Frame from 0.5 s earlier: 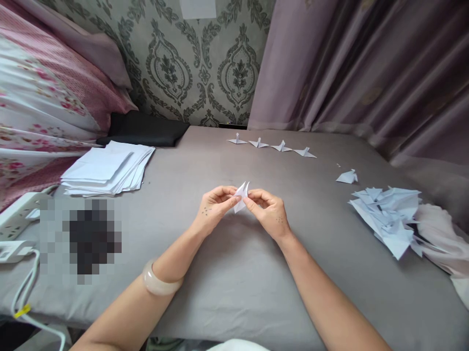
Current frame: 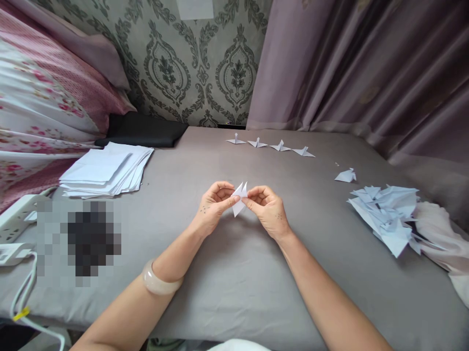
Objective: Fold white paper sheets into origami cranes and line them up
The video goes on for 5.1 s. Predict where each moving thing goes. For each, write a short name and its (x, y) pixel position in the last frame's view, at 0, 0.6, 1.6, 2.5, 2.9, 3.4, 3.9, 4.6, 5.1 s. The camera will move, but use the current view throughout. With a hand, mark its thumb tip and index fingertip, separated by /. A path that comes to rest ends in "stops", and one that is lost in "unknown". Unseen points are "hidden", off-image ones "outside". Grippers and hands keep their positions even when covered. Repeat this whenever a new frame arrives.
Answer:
left hand: (239, 198)/(234, 191) (244, 204)/(239, 207) (241, 202)/(240, 208) (231, 207)/(241, 203) (234, 201)/(239, 201) (237, 197)/(238, 201) (237, 199)/(236, 202) (232, 210)/(241, 206) (233, 208)/(240, 207)
right hand: (243, 199)/(250, 195) (246, 196)/(246, 200) (243, 199)/(240, 205) (252, 208)/(244, 204) (248, 202)/(245, 204) (248, 199)/(248, 203) (247, 199)/(249, 204) (253, 208)/(241, 202) (255, 207)/(244, 205)

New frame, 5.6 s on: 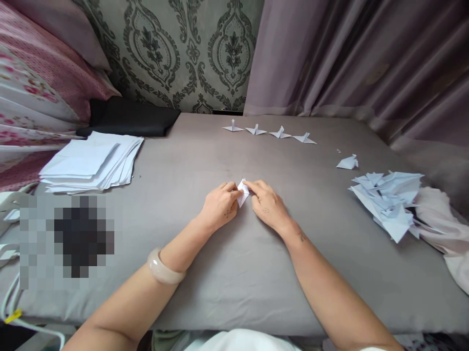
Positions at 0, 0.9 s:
left hand: (231, 198)/(243, 195) (242, 186)/(238, 190)

